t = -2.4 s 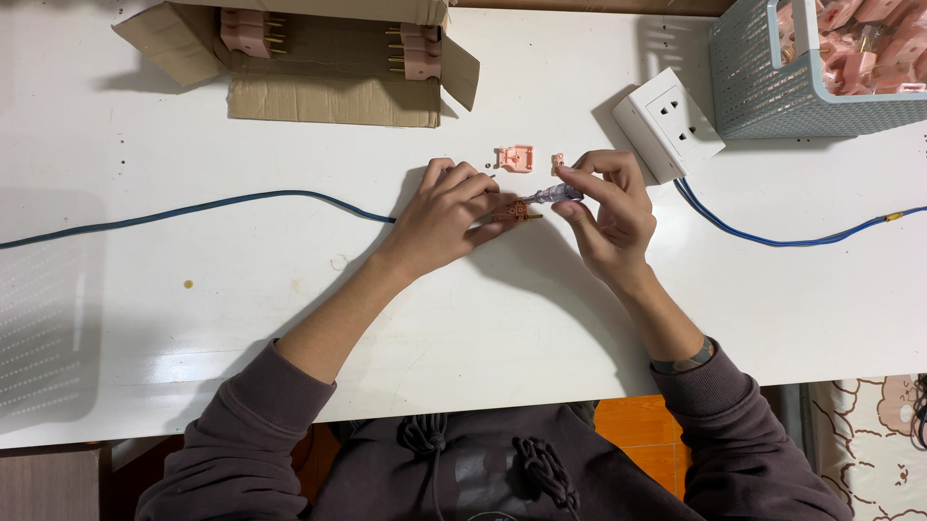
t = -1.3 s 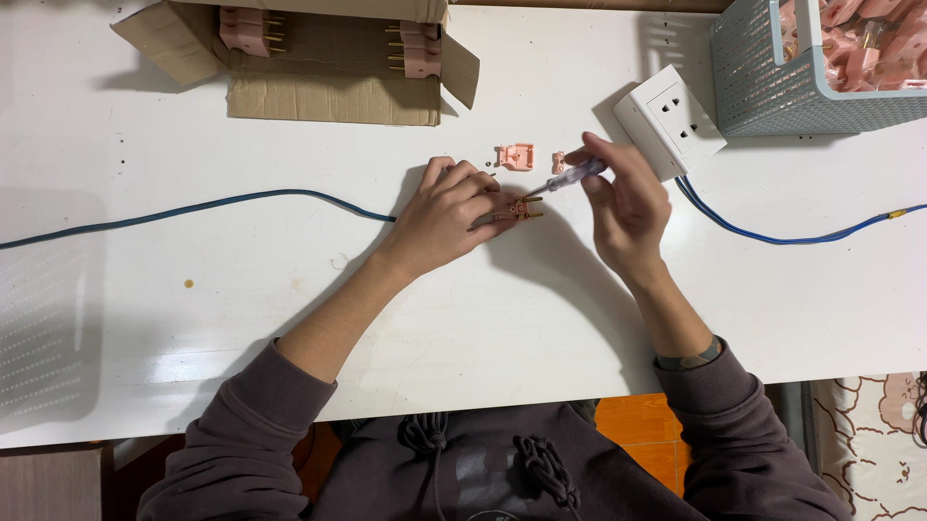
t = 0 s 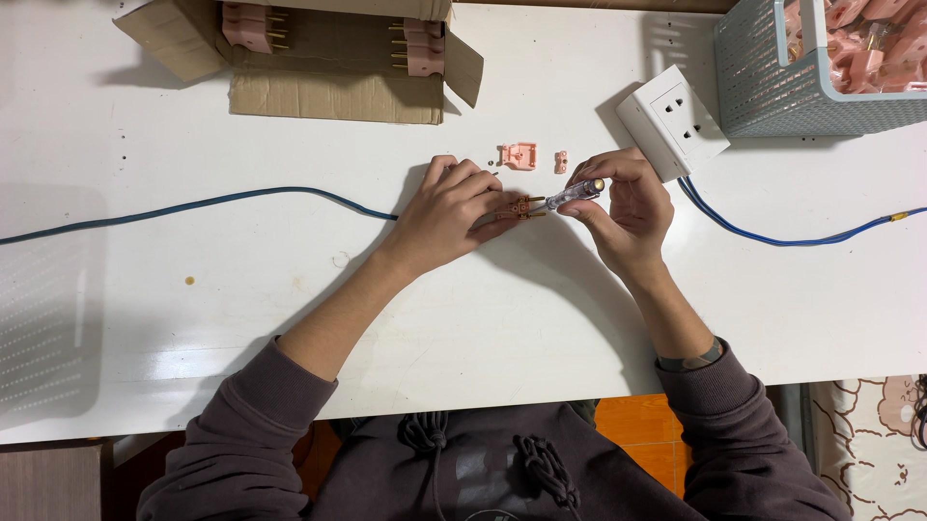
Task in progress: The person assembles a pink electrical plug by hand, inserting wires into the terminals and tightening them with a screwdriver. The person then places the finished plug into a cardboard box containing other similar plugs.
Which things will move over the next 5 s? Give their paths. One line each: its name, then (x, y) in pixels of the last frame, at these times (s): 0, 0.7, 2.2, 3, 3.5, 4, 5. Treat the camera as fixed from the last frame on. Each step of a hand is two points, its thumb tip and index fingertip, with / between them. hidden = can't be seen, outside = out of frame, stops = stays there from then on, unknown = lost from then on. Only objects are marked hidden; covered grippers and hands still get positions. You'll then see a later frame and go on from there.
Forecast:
right hand: (564, 203)/(592, 176) (562, 204)/(571, 190) (586, 206)/(568, 173) (577, 205)/(573, 165) (581, 208)/(574, 166) (587, 208)/(576, 162) (588, 202)/(576, 159)

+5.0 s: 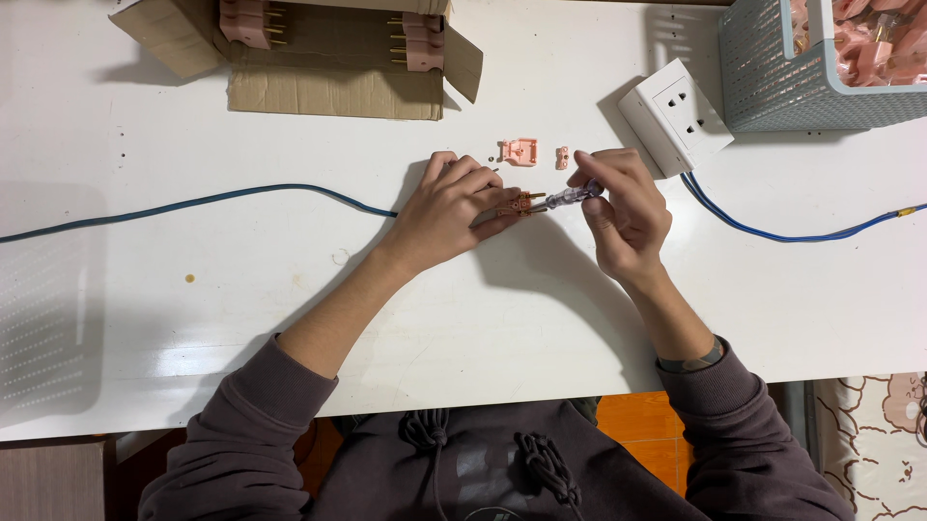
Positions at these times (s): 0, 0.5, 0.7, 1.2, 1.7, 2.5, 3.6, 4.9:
clear-handled screwdriver: (565, 197) (564, 200) (567, 199) (563, 203) (563, 201) (566, 199) (605, 156) (580, 116)
right hand: (589, 199)/(577, 155) (583, 204)/(567, 169) (587, 201)/(572, 160) (567, 208)/(568, 189) (581, 204)/(566, 173) (578, 205)/(573, 166) (626, 155)/(636, 123) (526, 202)/(521, 187)

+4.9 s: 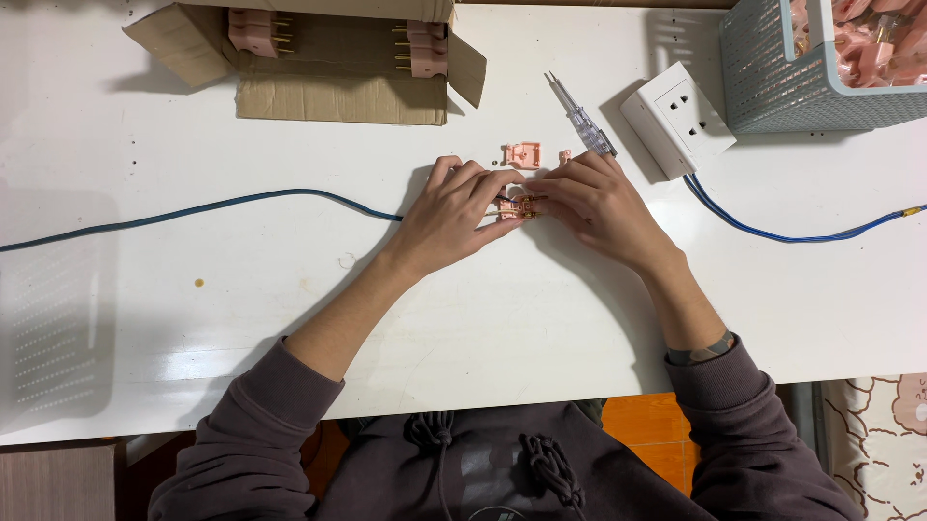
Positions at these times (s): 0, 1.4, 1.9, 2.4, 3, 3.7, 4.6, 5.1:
pink plug body with brass prongs: (517, 208) (522, 207) (531, 206) (547, 192) (528, 209) (515, 221) (519, 230) (518, 230)
small pink plastic clamp: (565, 156) (565, 156) (565, 156) (565, 156) (565, 156) (569, 158) (537, 220) (529, 227)
left hand: (517, 220)/(522, 180) (487, 183)/(488, 179) (479, 187)/(485, 184) (496, 237)/(505, 193) (488, 162)/(461, 116) (522, 241)/(525, 192) stops
right hand: (531, 203)/(526, 189) (528, 221)/(531, 194) (533, 220)/(539, 192) (551, 211)/(557, 181) (533, 225)/(534, 197) (563, 196)/(563, 170) (540, 231)/(540, 209) (528, 243)/(531, 218)

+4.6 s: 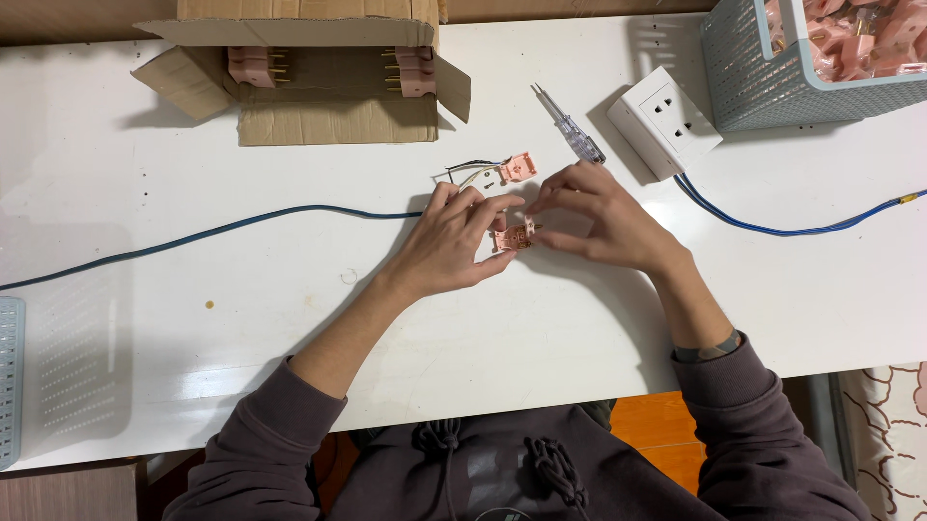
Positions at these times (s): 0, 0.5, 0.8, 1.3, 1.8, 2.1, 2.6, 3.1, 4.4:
clear-handled screwdriver: (569, 127) (569, 127) (569, 127) (568, 126) (595, 184) (563, 210) (560, 214) (554, 217) (548, 228)
left hand: (512, 252)/(520, 204) (511, 251)/(518, 205) (511, 253)/(518, 209) (531, 249)/(524, 212) (525, 242)/(512, 231) (528, 242)/(504, 237) stops
right hand: (532, 238)/(531, 216) (522, 250)/(524, 226) (523, 250)/(525, 227) (582, 154)/(599, 144) (604, 177)/(603, 163) (557, 215)/(567, 197) (551, 224)/(559, 204) (563, 237)/(551, 200) (553, 232)/(552, 228)

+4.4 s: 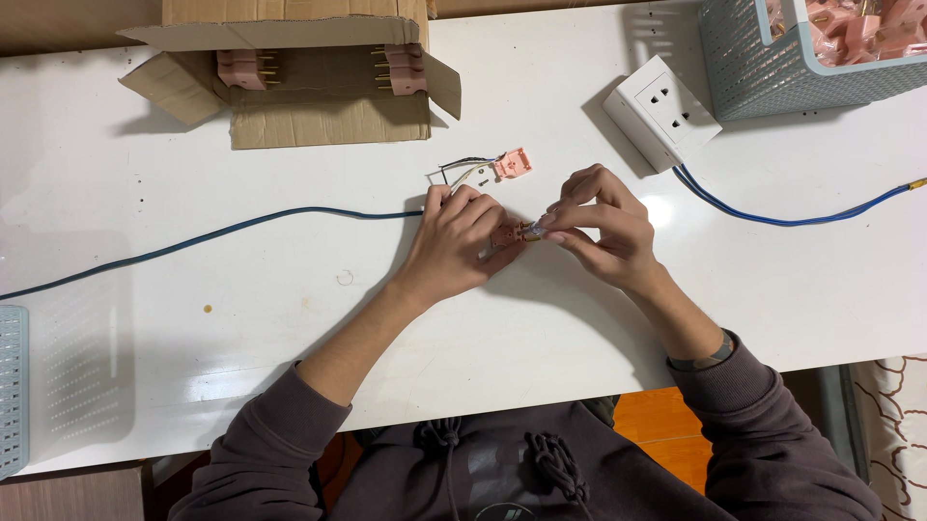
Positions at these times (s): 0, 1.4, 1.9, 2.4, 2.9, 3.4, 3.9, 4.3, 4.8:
clear-handled screwdriver: (539, 227) (534, 229) (561, 222) (603, 130) (575, 121) (547, 124) stops
pink plug cover: (513, 164) (513, 164) (513, 164) (513, 164) (513, 164) (513, 164) (537, 176) (514, 222) (513, 227)
left hand: (527, 245)/(499, 233) (528, 245)/(508, 227) (527, 246)/(512, 222) (522, 250)/(510, 195) (505, 237)/(498, 224) (504, 238)/(495, 226) stops
right hand: (546, 230)/(545, 226) (544, 227)/(537, 218) (559, 230)/(576, 205) (622, 123)/(649, 123) (590, 146)/(608, 138) (551, 163)/(544, 129) (544, 182)/(533, 162) (523, 225)/(508, 207) (518, 252)/(507, 213)

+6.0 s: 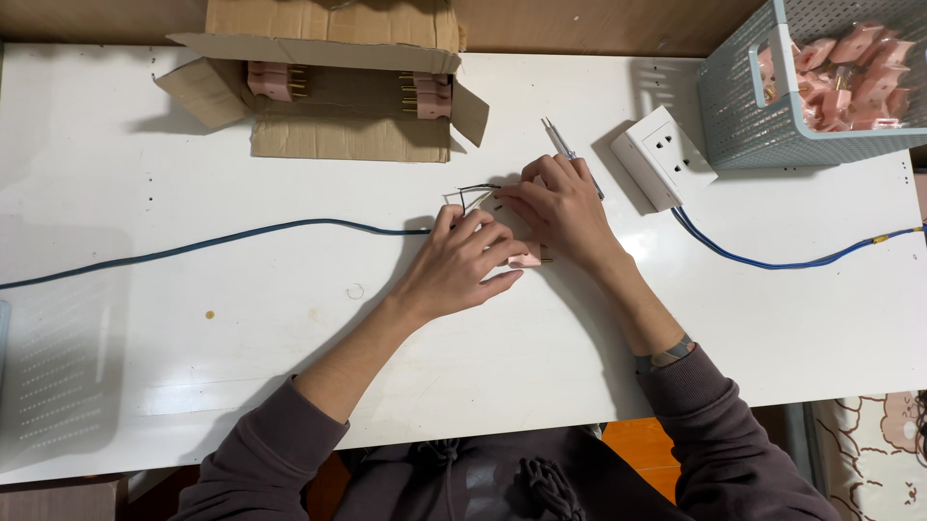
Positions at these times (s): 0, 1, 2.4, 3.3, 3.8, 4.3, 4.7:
left hand: (520, 268)/(519, 250) (516, 261)/(511, 251) (512, 261)/(513, 247) (514, 260)/(516, 246) (525, 266)/(525, 255) (525, 266)/(530, 261) (526, 269)/(536, 264)
right hand: (506, 198)/(506, 192) (531, 254)/(532, 243) (536, 258)/(531, 254) (537, 250)/(529, 238) (497, 210)/(504, 200) (509, 208)/(511, 201) (501, 214)/(508, 207)

